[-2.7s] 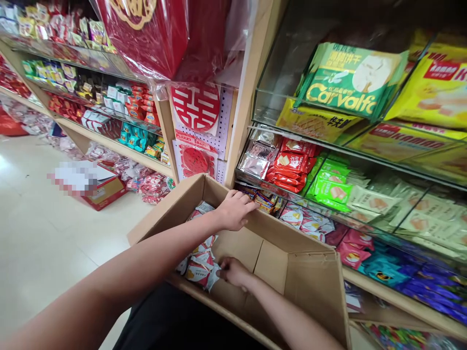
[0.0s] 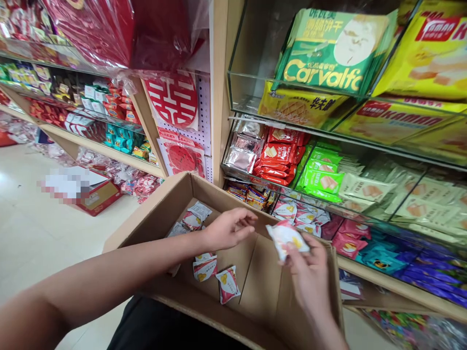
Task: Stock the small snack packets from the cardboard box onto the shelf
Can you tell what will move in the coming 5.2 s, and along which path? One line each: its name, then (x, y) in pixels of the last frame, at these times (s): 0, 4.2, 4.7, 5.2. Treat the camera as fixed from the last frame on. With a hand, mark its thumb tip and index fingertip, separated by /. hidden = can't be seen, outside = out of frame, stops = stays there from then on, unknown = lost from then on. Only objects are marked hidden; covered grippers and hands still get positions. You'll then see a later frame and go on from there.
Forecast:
left hand: (255, 229)/(256, 221) (229, 208)/(236, 194) stops

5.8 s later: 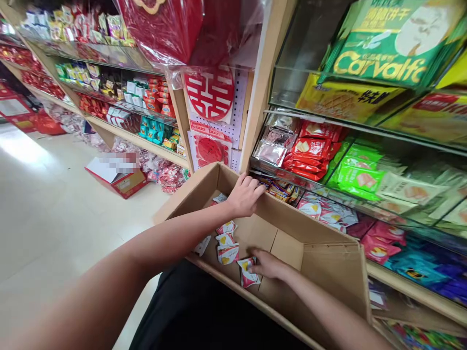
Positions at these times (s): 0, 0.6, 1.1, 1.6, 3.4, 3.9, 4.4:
white and pink snack packet: (249, 272) (279, 246) (285, 242) (368, 231) hidden hidden hidden
left hand: (255, 204)/(264, 188) (291, 239)/(283, 244) (288, 241)/(280, 230) (272, 199)/(278, 190) (256, 202)/(266, 186) stops
right hand: (252, 272)/(248, 259) (294, 237)/(292, 246) (297, 241)/(299, 235) (373, 235)/(383, 235) unknown

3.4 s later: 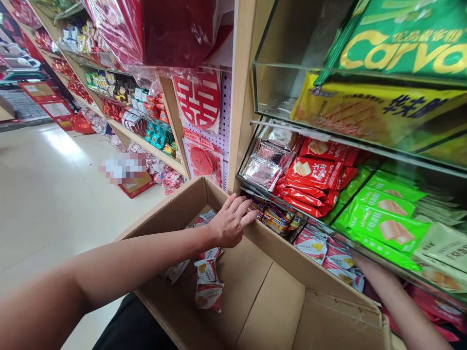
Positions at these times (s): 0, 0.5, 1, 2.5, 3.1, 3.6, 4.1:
white and pink snack packet: (209, 297) (209, 297) (209, 297) (245, 286) (266, 295) (259, 287) (259, 284)
left hand: (242, 231)/(257, 213) (243, 232)/(258, 213) (241, 235)/(258, 214) (263, 278)/(266, 275) (269, 307)/(266, 282) (267, 293)/(265, 271) (265, 265)/(257, 259)

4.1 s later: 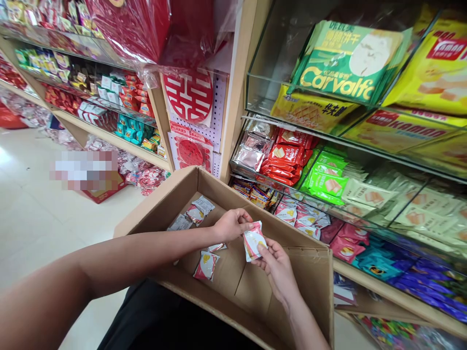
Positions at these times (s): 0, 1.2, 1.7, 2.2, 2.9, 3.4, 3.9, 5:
white and pink snack packet: (217, 248) (217, 248) (217, 248) (217, 248) (217, 248) (213, 246) (206, 262) (255, 236)
left hand: (258, 225)/(251, 224) (244, 222)/(252, 200) (242, 221)/(252, 198) (240, 222)/(253, 198) (237, 225)/(253, 198) (237, 228)/(253, 201) (242, 220)/(253, 201) (260, 226)/(257, 215)

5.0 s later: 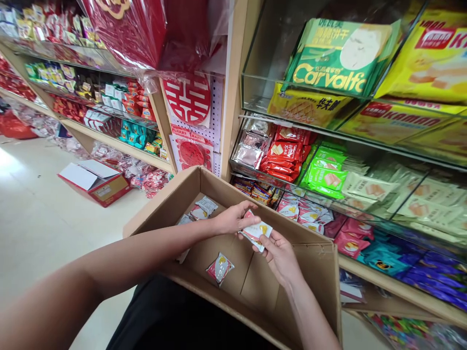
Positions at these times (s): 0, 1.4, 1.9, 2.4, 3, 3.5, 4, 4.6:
white and pink snack packet: (220, 268) (220, 268) (220, 268) (220, 268) (216, 270) (256, 243) (261, 237) (270, 235)
left hand: (261, 221)/(258, 212) (245, 224)/(255, 195) (243, 221)/(255, 192) (242, 223)/(255, 195) (241, 219)/(255, 195) (266, 235)/(264, 235) (261, 217)/(253, 223) (267, 231)/(266, 231)

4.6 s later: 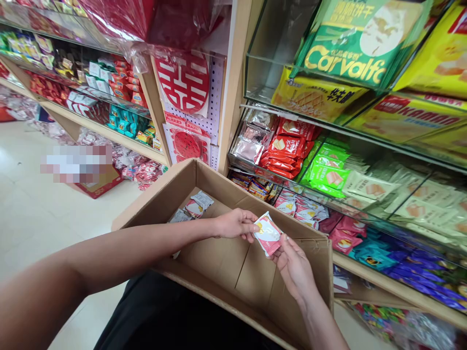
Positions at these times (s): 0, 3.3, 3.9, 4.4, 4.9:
white and pink snack packet: (203, 199) (203, 199) (204, 202) (254, 234) (269, 247)
left hand: (265, 229)/(263, 228) (237, 216)/(253, 190) (202, 215)/(210, 206) (254, 232)/(258, 222) (274, 254)/(273, 231)

